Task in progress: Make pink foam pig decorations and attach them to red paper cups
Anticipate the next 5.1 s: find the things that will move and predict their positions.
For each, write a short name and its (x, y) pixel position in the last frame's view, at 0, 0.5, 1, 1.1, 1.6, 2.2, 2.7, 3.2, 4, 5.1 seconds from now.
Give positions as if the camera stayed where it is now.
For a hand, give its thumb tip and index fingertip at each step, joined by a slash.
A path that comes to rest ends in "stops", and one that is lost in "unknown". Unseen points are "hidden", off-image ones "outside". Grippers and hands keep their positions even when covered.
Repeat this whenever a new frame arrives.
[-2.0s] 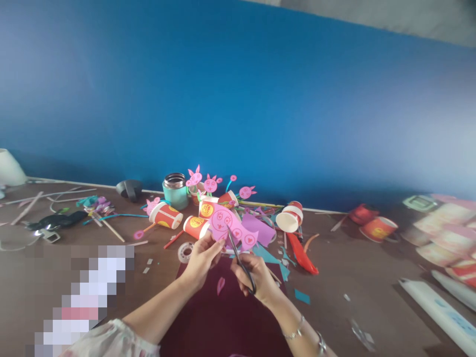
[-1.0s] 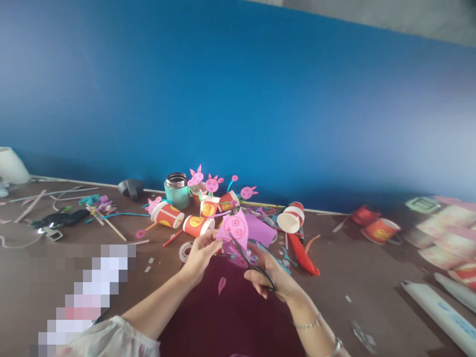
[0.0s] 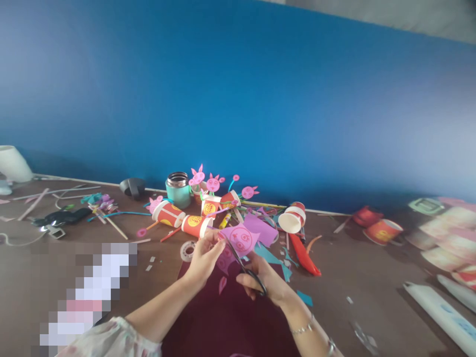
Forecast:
black-handled scissors: (245, 269) (244, 268) (244, 268) (244, 268) (244, 268) (243, 268) (243, 266) (242, 266) (246, 268) (261, 265)
pink foam sheet with pig drawings: (237, 246) (238, 247) (237, 248) (238, 248) (238, 248) (238, 249) (238, 250) (237, 251) (237, 255) (240, 269)
right hand: (236, 278)/(231, 248) (236, 275)/(230, 252) (236, 273)/(231, 256) (237, 274)/(230, 255) (233, 275)/(232, 258) (231, 274)/(233, 271) (231, 274)/(236, 276) (231, 273)/(241, 281) (237, 276)/(234, 255) (260, 274)/(270, 281)

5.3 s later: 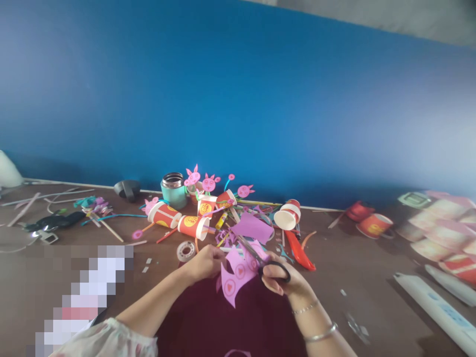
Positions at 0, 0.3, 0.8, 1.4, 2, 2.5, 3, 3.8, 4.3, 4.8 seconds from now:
black-handled scissors: (262, 263) (258, 268) (268, 241) (263, 244) (241, 266) (247, 264) stops
pink foam sheet with pig drawings: (240, 269) (235, 276) (230, 237) (230, 241) (221, 226) (238, 237) stops
small pink foam ear piece: (219, 248) (220, 257) (223, 272) stops
right hand: (261, 270)/(265, 270) (256, 277)/(263, 280) (260, 244)/(251, 236) (251, 246)/(249, 238) (230, 276)/(228, 268) (231, 270)/(240, 277) (229, 267)/(230, 269) (228, 266)/(238, 270) (231, 266)/(244, 276) (233, 265)/(244, 275)

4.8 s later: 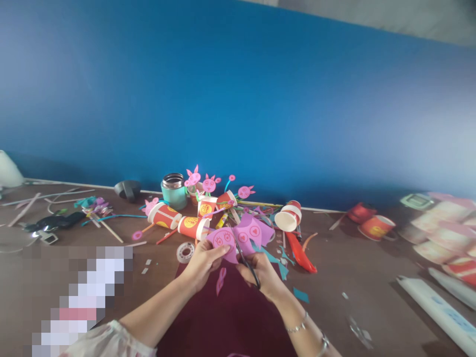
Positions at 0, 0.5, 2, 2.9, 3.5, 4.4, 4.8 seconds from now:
pink foam sheet with pig drawings: (237, 239) (235, 240) (230, 241) (225, 238) (211, 231) (226, 246) (226, 247)
left hand: (231, 246)/(222, 251) (229, 244)/(225, 245) (225, 243)/(220, 245) (223, 235)/(223, 239) (207, 225)/(204, 234) (230, 244)/(228, 251) (230, 244)/(228, 249)
right hand: (233, 267)/(245, 277) (234, 266)/(251, 281) (238, 268)/(253, 282) (230, 267)/(246, 234) (233, 272)/(235, 253) (232, 270)/(231, 265) (231, 269)/(231, 265)

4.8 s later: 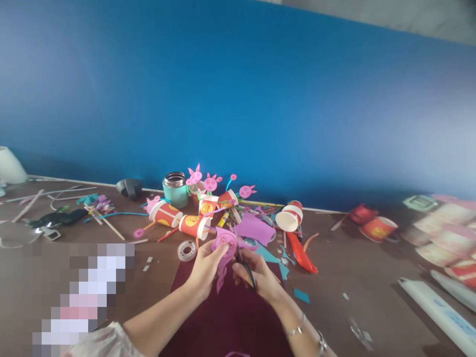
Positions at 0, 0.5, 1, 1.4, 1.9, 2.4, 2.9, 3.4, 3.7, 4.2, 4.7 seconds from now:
left hand: (232, 243)/(229, 248) (231, 243)/(229, 249) (231, 242)/(229, 247) (231, 242)/(230, 247) (230, 241)/(230, 244) (230, 241)/(228, 238) (229, 241)/(227, 241) (231, 241)/(229, 240) (230, 242)/(229, 240) (230, 244)/(229, 242) (224, 236)/(228, 240)
right hand: (232, 268)/(232, 264) (233, 267)/(232, 263) (232, 268)/(232, 264) (232, 265)/(232, 264) (235, 262)/(235, 268) (235, 262)/(236, 268) (234, 263)/(235, 269) (235, 265)/(234, 269) (235, 264)/(235, 269) (236, 266)/(235, 270) (240, 261)/(240, 267)

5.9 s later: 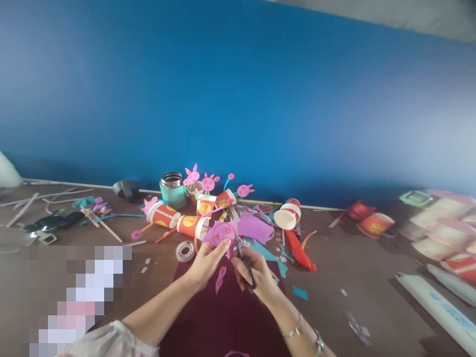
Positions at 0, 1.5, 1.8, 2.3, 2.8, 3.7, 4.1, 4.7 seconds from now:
left hand: (232, 240)/(224, 259) (231, 241)/(225, 253) (232, 243)/(231, 250) (231, 244)/(227, 249) (231, 240)/(231, 250) (228, 238)/(230, 244) (227, 237)/(227, 246) (226, 237)/(225, 247)

